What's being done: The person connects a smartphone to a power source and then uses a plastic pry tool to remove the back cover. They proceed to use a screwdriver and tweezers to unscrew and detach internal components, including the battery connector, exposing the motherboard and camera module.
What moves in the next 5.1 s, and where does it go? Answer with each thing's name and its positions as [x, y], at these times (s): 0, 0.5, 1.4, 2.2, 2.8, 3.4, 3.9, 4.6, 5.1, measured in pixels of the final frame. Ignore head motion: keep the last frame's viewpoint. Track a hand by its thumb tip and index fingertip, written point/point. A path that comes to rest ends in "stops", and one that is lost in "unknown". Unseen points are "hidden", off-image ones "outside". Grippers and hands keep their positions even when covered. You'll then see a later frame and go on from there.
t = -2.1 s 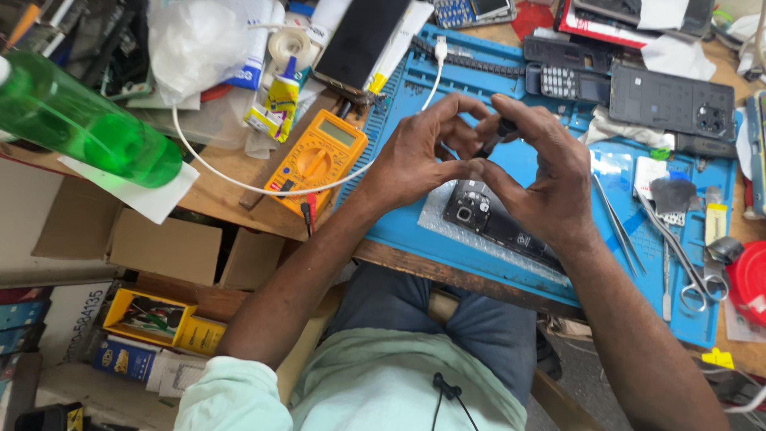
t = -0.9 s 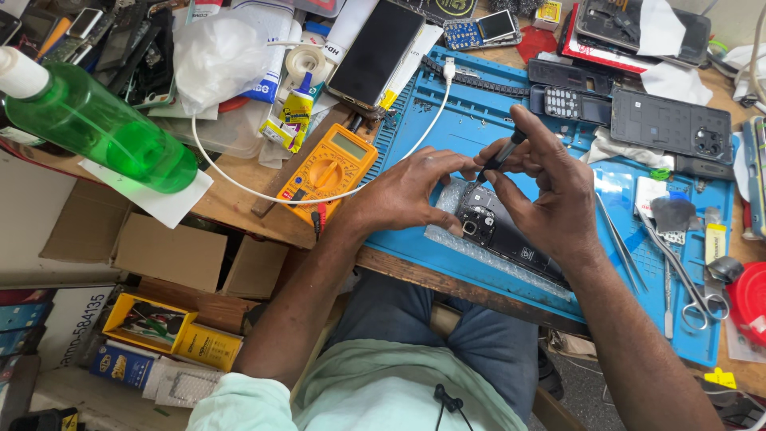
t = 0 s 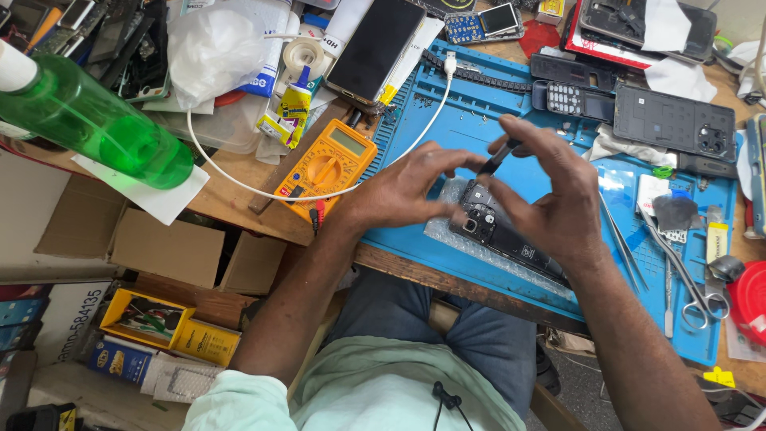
black precision screwdriver: [496, 160] [501, 157] [528, 142] [541, 205] [529, 205] [531, 189] [539, 185] [537, 190] [569, 190]
black smartphone with its back cover off: [515, 235] [516, 236] [518, 228] [517, 222] [516, 224] [535, 238] stops
left hand: [462, 222]/[481, 160] [480, 185]/[501, 134] [453, 241]/[490, 165] [456, 243]/[488, 168] [457, 241]/[489, 168] [522, 214]/[543, 148] [520, 215]/[532, 148] [527, 214]/[550, 157] [497, 193]/[506, 181]
right hand: [488, 182]/[506, 117] [487, 180]/[514, 107] [513, 163]/[562, 96] [529, 213]/[572, 170] [511, 210]/[538, 167] [521, 203]/[544, 149] [514, 205]/[540, 154] [529, 210]/[549, 153] [549, 204]/[607, 133]

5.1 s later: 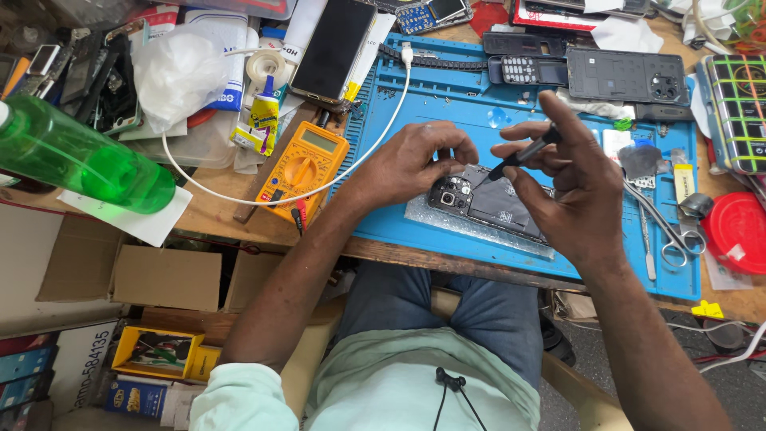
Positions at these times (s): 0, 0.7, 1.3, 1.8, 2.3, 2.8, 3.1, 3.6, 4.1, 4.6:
black precision screwdriver: [522, 154] [538, 115] [491, 187] [489, 187] [467, 184] [474, 180] [476, 181] [477, 181] [474, 182] [469, 178]
black smartphone with its back cover off: [496, 201] [496, 201] [485, 197] [484, 195] [482, 197] [482, 197] [482, 197] [482, 197] [482, 197] [466, 190]
left hand: [463, 171]/[469, 158] [465, 145]/[468, 145] [432, 219]/[456, 145] [433, 221]/[452, 144] [462, 199]/[481, 146] [477, 214]/[481, 160] [474, 210]/[481, 152] [476, 207]/[490, 143] [427, 176]/[438, 141] [430, 175]/[437, 153]
right hand: [509, 172]/[543, 94] [523, 123]/[584, 60] [485, 196]/[498, 145] [473, 200]/[488, 151] [475, 205]/[472, 150] [467, 197]/[472, 140] [474, 197]/[474, 141] [476, 202]/[478, 139] [475, 202]/[480, 136] [469, 204]/[471, 136]

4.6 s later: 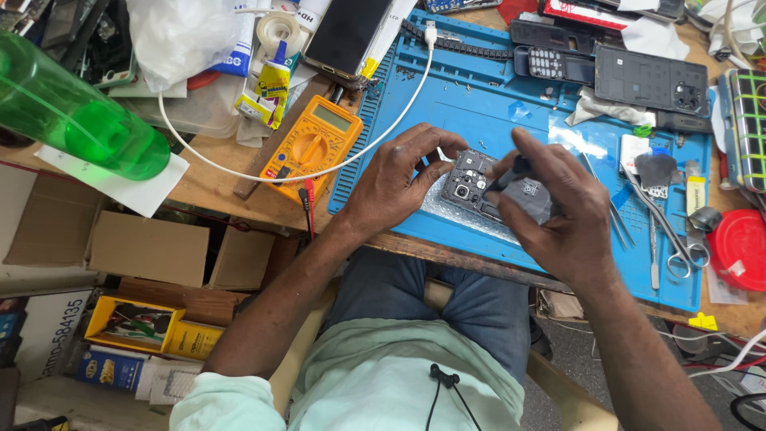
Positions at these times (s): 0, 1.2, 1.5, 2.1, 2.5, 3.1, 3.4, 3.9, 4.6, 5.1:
black precision screwdriver: [506, 178] [525, 181] [519, 184] [517, 185] [540, 173] [652, 180] [633, 204] [652, 201] stops
black smartphone with its back cover off: [503, 192] [507, 192] [507, 193] [506, 192] [505, 193] [514, 200] [520, 194] [514, 190] [522, 170] [554, 155]
left hand: [452, 169]/[464, 146] [448, 217]/[471, 140] [448, 217]/[471, 140] [446, 214]/[474, 138] [453, 217]/[481, 167] [437, 211]/[468, 140] [436, 212]/[464, 140] [447, 202]/[460, 135] [444, 204]/[427, 120] [447, 204]/[426, 116]
right hand: [494, 205]/[511, 133] [512, 199]/[544, 132] [505, 201]/[539, 137] [496, 211]/[535, 140] [511, 201]/[577, 127] [640, 202]/[669, 147] [606, 214]/[625, 177] [548, 240]/[540, 199] [568, 172]/[555, 170] [602, 189]/[599, 170]

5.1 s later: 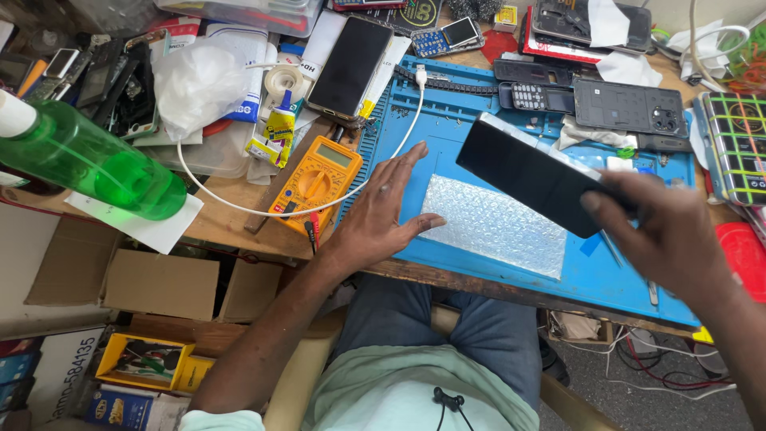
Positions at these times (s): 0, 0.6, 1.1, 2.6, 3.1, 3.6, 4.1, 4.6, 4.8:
black smartphone with its back cover off: [539, 177] [500, 215] [502, 219] [506, 220] [507, 222] [507, 221] [500, 222] stops
left hand: [442, 225]/[420, 145] [443, 235]/[451, 166] [445, 238]/[452, 168] [452, 241]/[456, 169] [451, 240]/[457, 170] [450, 242]/[460, 172] [463, 245]/[470, 178] stops
right hand: [586, 207]/[583, 188] [542, 263]/[530, 233] [522, 251]/[523, 204] [548, 254]/[536, 231] [554, 247]/[532, 229] [548, 246]/[542, 219] [524, 230]/[531, 195] [542, 235]/[528, 212] [539, 230]/[527, 210]

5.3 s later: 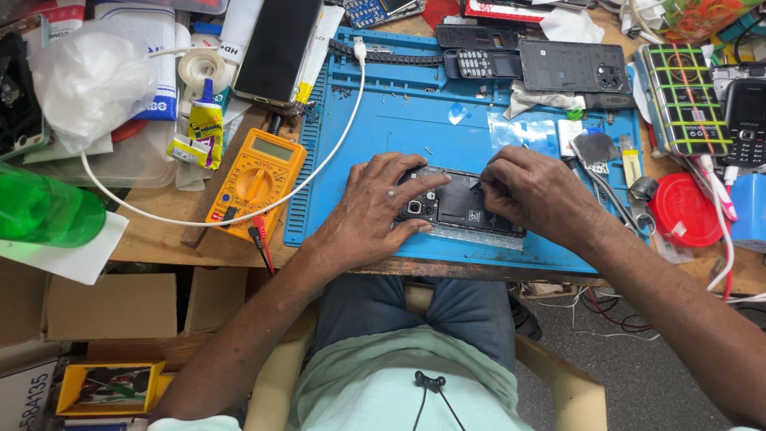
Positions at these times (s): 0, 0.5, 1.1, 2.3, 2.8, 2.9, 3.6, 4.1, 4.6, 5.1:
black smartphone with its back cover off: [462, 201] [467, 206] [467, 205] [466, 201] [468, 201] [467, 200] [473, 209] [471, 213] [462, 206] [464, 198]
left hand: [428, 233]/[443, 180] [428, 233]/[449, 189] [430, 235]/[450, 190] [445, 236]/[477, 202] [448, 231]/[474, 206] [447, 231]/[475, 206] [434, 238]/[437, 163] [446, 217]/[439, 191] [432, 221]/[436, 202] [417, 230]/[417, 149]
right hand: [485, 197]/[491, 184] [493, 171]/[491, 163] [486, 231]/[483, 189] [487, 223]/[490, 180] [478, 240]/[474, 209] [477, 244]/[472, 218] [515, 204]/[502, 193] [488, 196]/[473, 185] [472, 221]/[480, 173] [470, 207]/[475, 172]

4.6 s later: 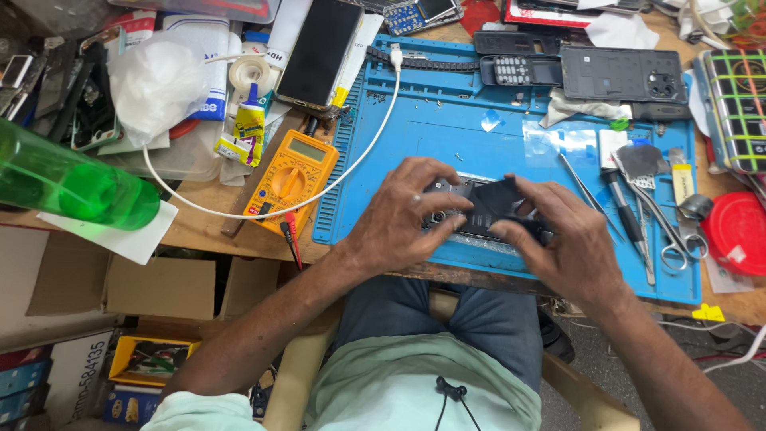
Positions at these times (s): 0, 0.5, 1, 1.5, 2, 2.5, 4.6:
black precision screwdriver: [628, 221] [628, 221] [628, 221] [628, 221] [628, 221] [628, 221] [620, 167]
black smartphone with its back cover off: [488, 211] [491, 203] [493, 197] [497, 196] [496, 196] [496, 207] [493, 203]
left hand: [458, 225]/[462, 206] [442, 233]/[445, 153] [440, 231]/[446, 150] [441, 238]/[449, 148] [433, 232]/[444, 141] [435, 236]/[437, 141] [433, 234]/[438, 150]
right hand: [499, 226]/[508, 178] [498, 213]/[504, 177] [497, 217]/[502, 196] [496, 223]/[504, 205] [499, 220]/[510, 203] [581, 201]/[587, 177] [632, 135]/[696, 82]

